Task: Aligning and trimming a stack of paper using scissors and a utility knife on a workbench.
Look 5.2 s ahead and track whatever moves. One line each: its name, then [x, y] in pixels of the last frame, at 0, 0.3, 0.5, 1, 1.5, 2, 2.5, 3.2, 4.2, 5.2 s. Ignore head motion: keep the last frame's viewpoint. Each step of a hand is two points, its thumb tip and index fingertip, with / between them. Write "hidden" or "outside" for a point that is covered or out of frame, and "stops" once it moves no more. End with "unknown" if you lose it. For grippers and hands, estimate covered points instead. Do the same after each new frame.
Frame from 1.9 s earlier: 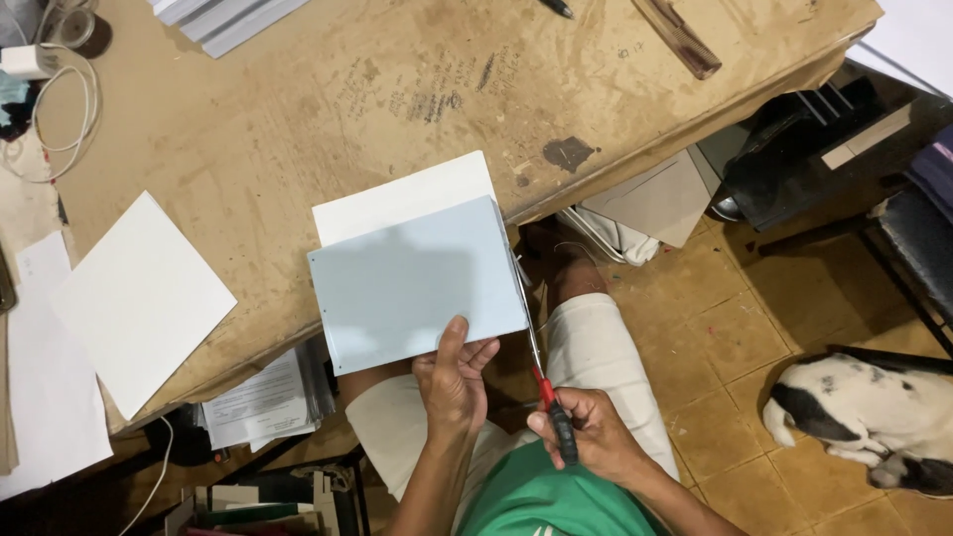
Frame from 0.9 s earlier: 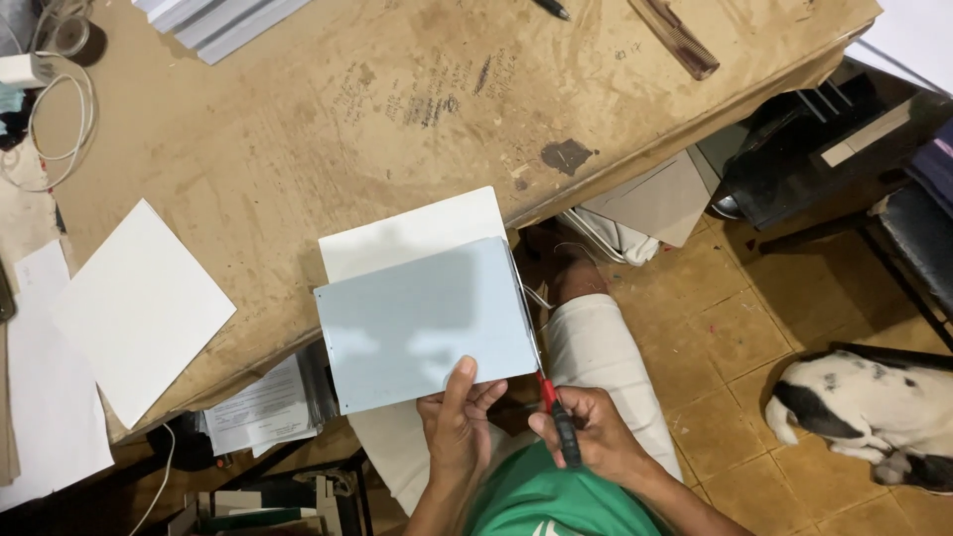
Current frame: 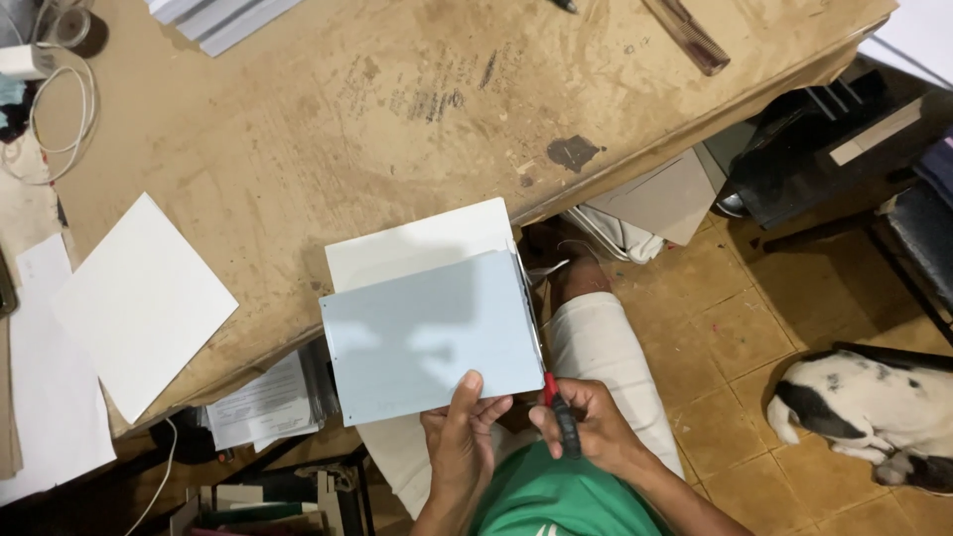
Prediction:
light blue paper stack: [432, 338] [431, 336] [430, 338] [438, 352] [437, 356] [431, 341] [364, 233] [398, 252] [409, 262] [431, 304]
red and black scissors: [548, 380] [550, 379] [561, 398] [551, 382] [548, 370] [572, 344] [563, 404] [525, 384] [532, 395] [528, 384]
white paper strip: [418, 244] [417, 242] [416, 244] [431, 259] [433, 261] [463, 246] [454, 208] [490, 219] [498, 231] [520, 270]
left hand: [475, 378]/[483, 411] [475, 378]/[482, 410] [474, 378]/[484, 407] [479, 396]/[496, 413] [473, 401]/[467, 371] [449, 395]/[423, 355] [370, 330]/[390, 342] [448, 326]/[456, 339] [460, 337]/[463, 361] [439, 387]/[459, 405]
right hand: [529, 411]/[553, 425] [534, 415]/[558, 427] [550, 442]/[562, 447] [535, 413]/[549, 422] [532, 413]/[542, 413] [549, 379]/[550, 385] [564, 455]/[569, 457] [527, 423]/[527, 434] [521, 434]/[539, 442] [515, 419]/[546, 428]

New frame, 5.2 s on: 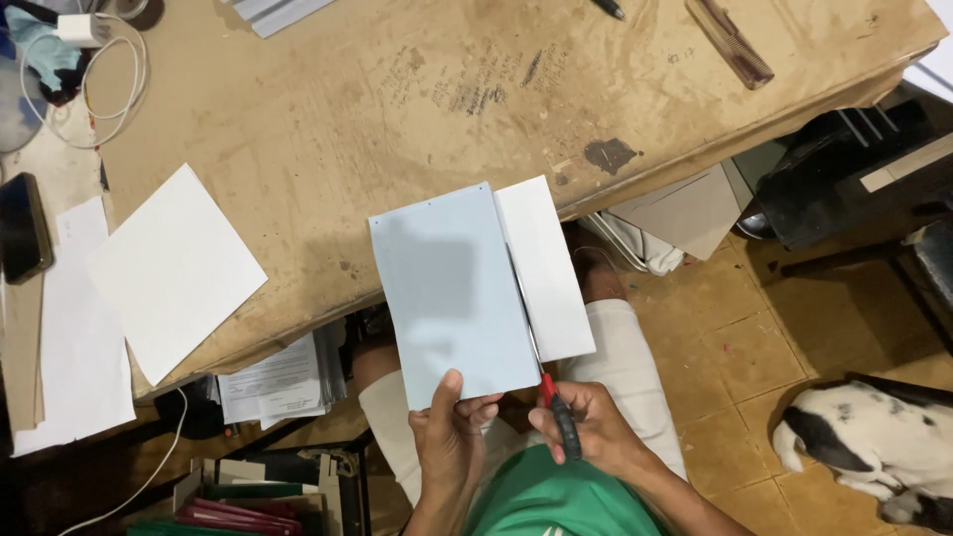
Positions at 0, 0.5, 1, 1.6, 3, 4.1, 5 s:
light blue paper stack: [454, 295] [454, 296] [460, 330] [460, 333] [430, 292] [343, 185] [335, 204]
red and black scissors: [545, 381] [557, 398] [543, 380] [547, 397] [589, 278] [543, 59] [544, 125]
white paper strip: [545, 268] [534, 236] [543, 277] [547, 243] hidden [533, 345] [533, 345]
left hand: [457, 376]/[475, 396] [457, 378]/[470, 405] [455, 408]/[459, 385] [451, 412]/[468, 427] [412, 359]/[401, 321] [321, 226]/[310, 210] [288, 308]/[217, 235]
right hand: [529, 414]/[560, 426] [554, 442]/[563, 454] [533, 422]/[543, 421] [533, 434]/[551, 443] [571, 299]/[569, 292] [560, 107]/[578, 110] [479, 230]/[487, 187]

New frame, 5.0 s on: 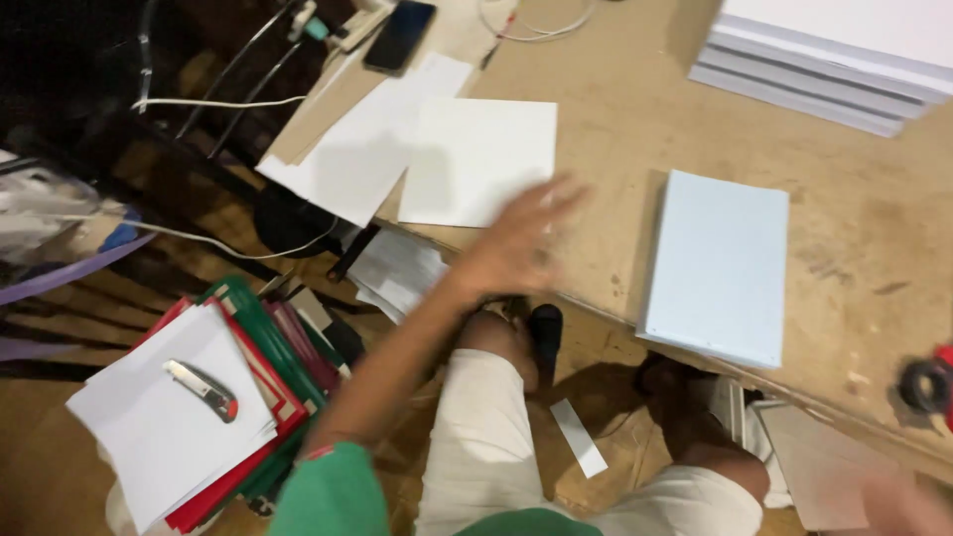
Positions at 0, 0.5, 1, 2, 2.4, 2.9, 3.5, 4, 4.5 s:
square white paper sheet: [479, 159] [482, 156] [487, 155] [739, 238] [765, 245] [657, 481] [724, 390] [722, 242] [705, 259]
left hand: [578, 284]/[592, 195] [448, 229]/[500, 176] [471, 181]/[495, 168] [642, 330]/[609, 275] [686, 369]/[659, 296] [635, 340]/[657, 315] [559, 358]/[593, 344] [648, 276]/[630, 258] [629, 284]/[615, 265]

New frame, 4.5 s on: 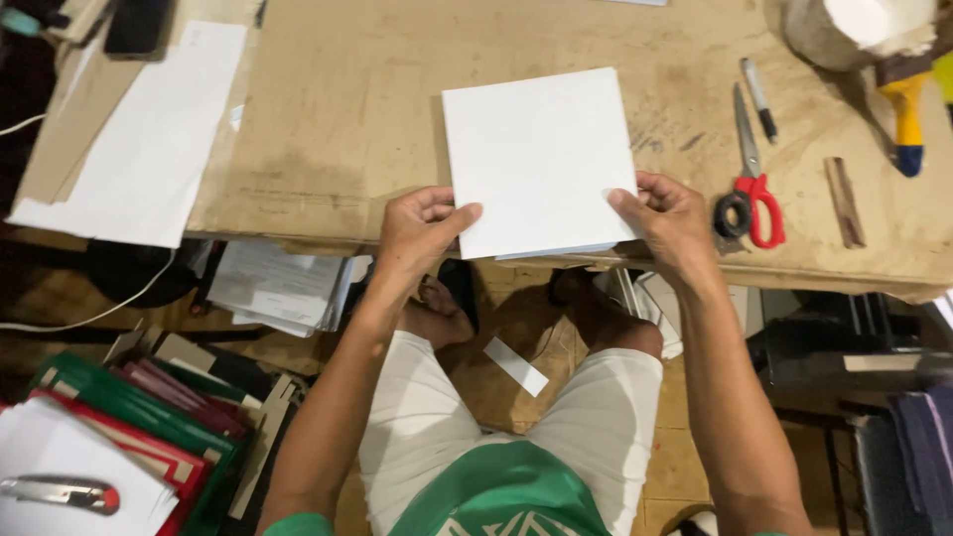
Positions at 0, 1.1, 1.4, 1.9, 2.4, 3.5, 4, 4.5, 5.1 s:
square white paper sheet: [539, 162] [533, 153] [531, 163] [529, 142] stops
flat wooden stick: [844, 203] [844, 203] [844, 203] [844, 203] [844, 203] [840, 177] [743, 197] [640, 217] [530, 241]
left hand: [475, 209]/[462, 195] [528, 255]/[526, 252] [531, 256]/[527, 254] [504, 225]/[505, 229] [571, 235]/[576, 230] [508, 213]/[496, 215] [490, 220]/[505, 156] [485, 230]/[505, 160] [475, 268]/[506, 155]
right hand: [609, 193]/[621, 181] [597, 201]/[620, 192] [620, 219]/[622, 213] [598, 231]/[595, 222] [594, 235]/[593, 225] [857, 212]/[870, 219] [710, 267]/[731, 226] [613, 266]/[625, 213] [539, 280]/[548, 243]

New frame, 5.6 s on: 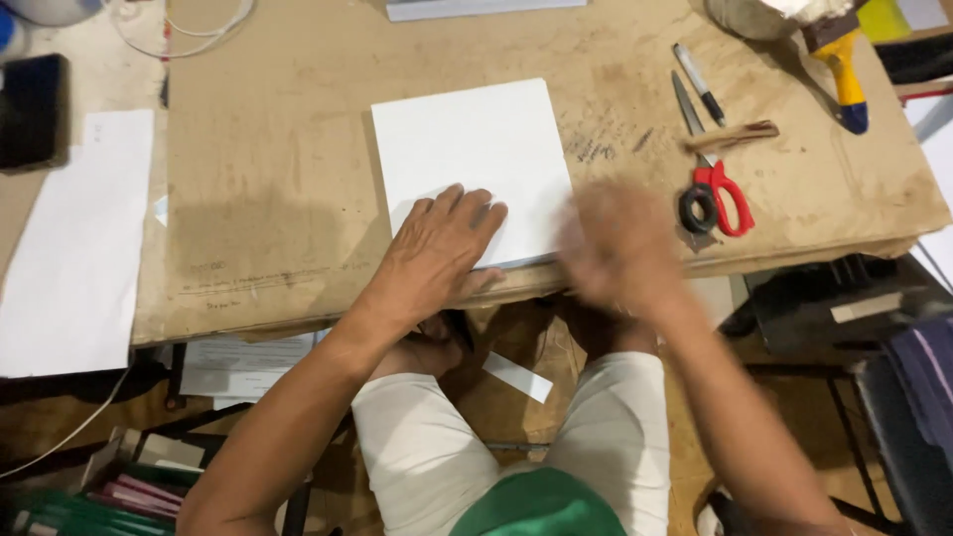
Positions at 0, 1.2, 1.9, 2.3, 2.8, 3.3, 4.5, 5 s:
light blue paper stack: [524, 264] [524, 264] [467, 143] [432, 271] [471, 255] [526, 250] [527, 261] [526, 264]
red and black scissors: [707, 170] [707, 170] [721, 244] [685, 361] [613, 456] [621, 434] [623, 418] [611, 425]
square white paper sheet: [474, 174] [474, 174] [428, 269] [523, 274] [559, 248] [612, 264] stops
left hand: [494, 272]/[500, 208] [462, 252]/[468, 220] [356, 99]/[290, 128] [443, 342]/[428, 316] [514, 323]/[495, 300] [558, 326]/[525, 304] [563, 344]/[563, 347] [561, 344]/[555, 344]
right hand: [573, 202]/[579, 176] [585, 240]/[598, 214] [726, 280]/[731, 261] [661, 395]/[657, 391] [606, 502]/[604, 502] [605, 468]/[606, 485] [602, 450]/[595, 464] [583, 450]/[599, 470]

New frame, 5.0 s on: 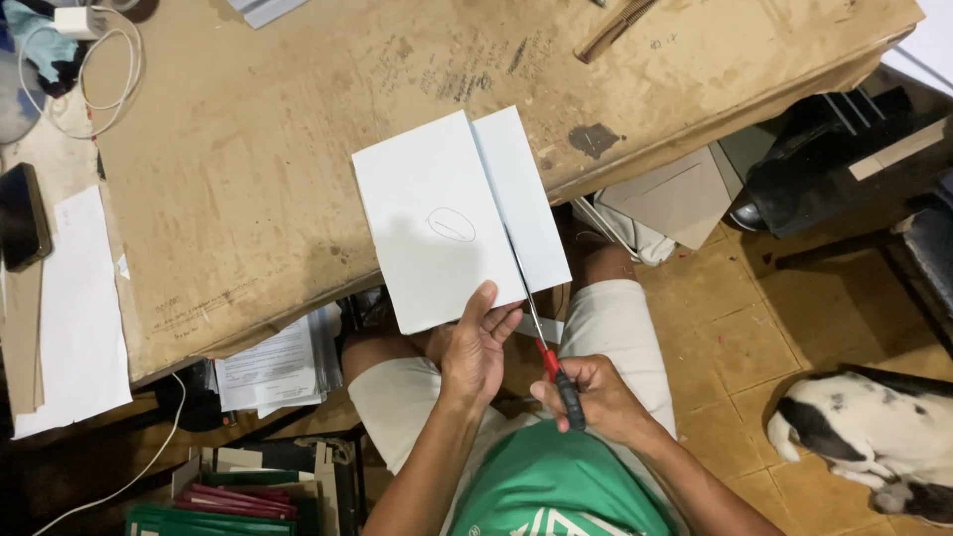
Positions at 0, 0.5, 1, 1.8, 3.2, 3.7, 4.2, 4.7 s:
light blue paper stack: [439, 222] [444, 229] [458, 273] [460, 288] [456, 318] [371, 228] [320, 225] [380, 209]
red and black scissors: [549, 357] [551, 364] [548, 369] [548, 357] [529, 356] [631, 339] [566, 331] [622, 347]
square white paper sheet: [521, 199] [527, 211] [542, 254] [542, 251] hidden hidden hidden hidden
left hand: [489, 290]/[491, 291] [452, 304]/[458, 307] [466, 349]/[460, 362] [461, 364]/[480, 351] [448, 392]/[442, 355] [275, 256]/[269, 223] [272, 226]/[241, 157] [277, 222]/[273, 214]
right hand: [533, 388]/[553, 404] [538, 397]/[552, 407] [539, 406]/[557, 417] [544, 400]/[550, 399] [515, 386]/[522, 391] [611, 351]/[615, 373] [556, 350]/[569, 371] [600, 360]/[611, 384]

